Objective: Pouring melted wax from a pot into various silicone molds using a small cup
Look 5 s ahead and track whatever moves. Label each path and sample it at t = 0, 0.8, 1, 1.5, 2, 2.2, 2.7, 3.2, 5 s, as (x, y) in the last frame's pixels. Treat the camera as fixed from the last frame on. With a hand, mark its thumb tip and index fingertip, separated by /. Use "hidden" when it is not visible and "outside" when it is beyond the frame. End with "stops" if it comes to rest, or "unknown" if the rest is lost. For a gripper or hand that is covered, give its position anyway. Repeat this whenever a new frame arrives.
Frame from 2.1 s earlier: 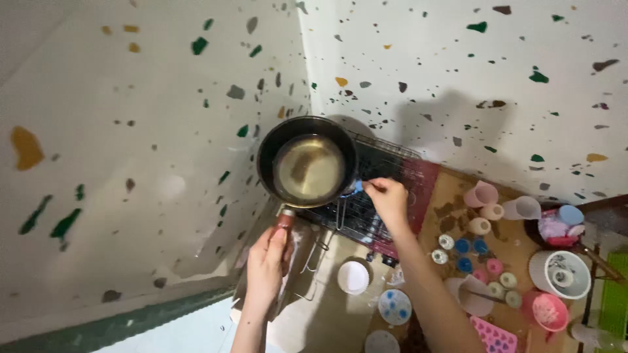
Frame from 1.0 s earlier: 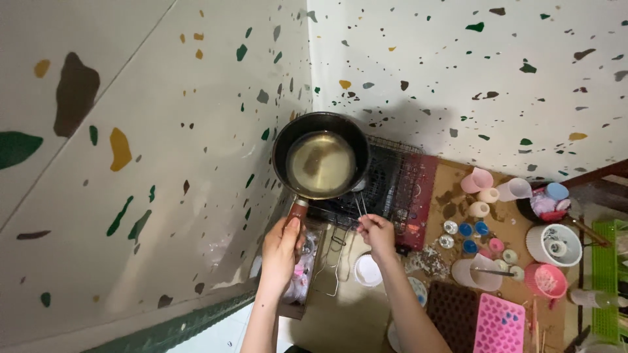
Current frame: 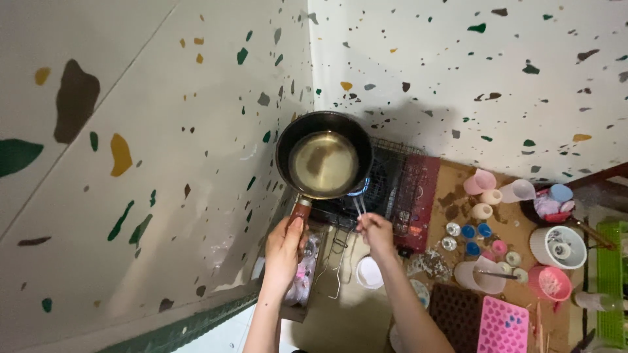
black saucepan with wooden handle: (324, 157) (328, 155) (338, 152) (396, 165) (406, 165) (408, 165) (413, 163) (417, 165) (419, 172)
small steel cup with wire handle: (357, 189) (356, 189) (358, 189) (352, 173) stops
left hand: (296, 216)/(307, 231) (302, 213)/(312, 228) (313, 211)/(322, 226) (382, 222)/(386, 228) (400, 215)/(401, 216) (404, 214)/(406, 216) (409, 208)/(408, 215) (411, 210)/(407, 218) outside
right hand: (365, 217)/(360, 217) (366, 216)/(362, 216) (363, 214)/(361, 214) (421, 263)/(423, 258) outside outside (505, 275)/(506, 272) (507, 277)/(508, 282) (501, 280)/(501, 280)

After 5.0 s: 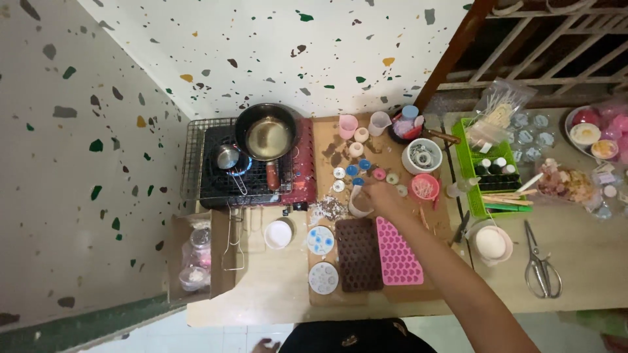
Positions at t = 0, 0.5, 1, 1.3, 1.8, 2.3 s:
left hand: (276, 336)/(266, 334) (277, 297)/(249, 307) (281, 299)/(243, 307) (281, 299)/(243, 306) (279, 301)/(244, 306) (271, 306)/(244, 307)

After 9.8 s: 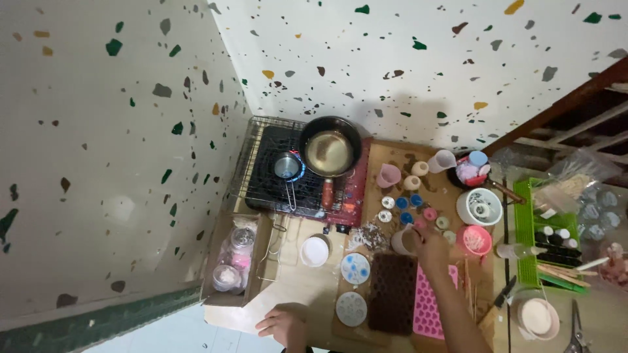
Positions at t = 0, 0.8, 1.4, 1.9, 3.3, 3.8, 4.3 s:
small steel cup with wire handle: (286, 166) (286, 166) (286, 166) (286, 166) (280, 164) (275, 178) (291, 192)
left hand: (285, 317)/(266, 316) (297, 321)/(261, 315) (296, 323)/(261, 317) (284, 321)/(261, 317) unknown
right hand: (415, 235)/(418, 229) (409, 242)/(415, 240) (420, 241)/(423, 240) (354, 240)/(360, 245) (284, 193)/(278, 201) (289, 207)/(284, 219) (309, 229)/(305, 242)

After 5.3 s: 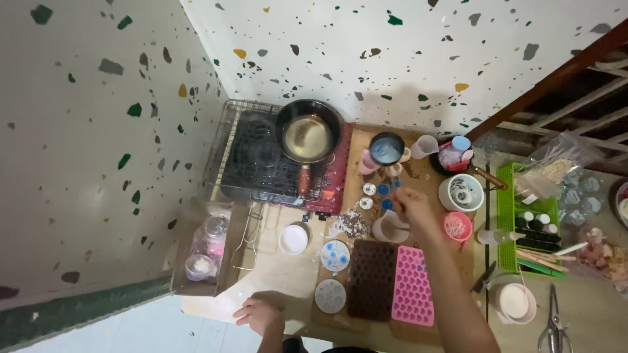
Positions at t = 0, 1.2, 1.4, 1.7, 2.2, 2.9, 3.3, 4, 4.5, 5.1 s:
small steel cup with wire handle: (387, 149) (382, 147) (380, 150) (379, 151) (377, 153) (352, 142) (253, 162) (255, 153) stops
small pink pouring cup: (368, 163) (368, 163) (368, 163) (368, 163) (368, 163) (368, 163) (368, 163) (368, 163) (373, 157) (449, 190)
left hand: (263, 310)/(243, 306) (278, 311)/(244, 308) (285, 311)/(244, 307) (269, 314)/(244, 307) (268, 315)/(244, 306) (268, 310)/(248, 303) (268, 306)/(245, 301) (269, 301)/(239, 298) (297, 300)/(243, 296) (283, 295)/(246, 293)
right hand: (399, 191)/(393, 198) (404, 187)/(406, 166) (402, 190)/(406, 169) (402, 191)/(409, 177) (408, 188)/(408, 179) (365, 192)/(360, 189) (265, 196)/(258, 199) (373, 168)/(380, 161) (373, 169)/(381, 150) (450, 203)/(462, 179)

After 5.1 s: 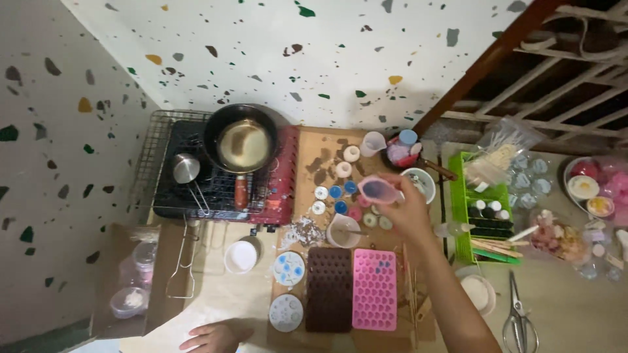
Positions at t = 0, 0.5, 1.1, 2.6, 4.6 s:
small pink pouring cup: (378, 190) (405, 195) (372, 181) (372, 180) (328, 143)
left hand: (225, 322)/(178, 328) (231, 331)/(186, 334) (250, 338)/(190, 336) (254, 336)/(192, 338) unknown
right hand: (374, 206)/(383, 178) (398, 208)/(408, 187) (376, 191)/(375, 171) (377, 190)/(376, 172) (326, 152)/(330, 132)

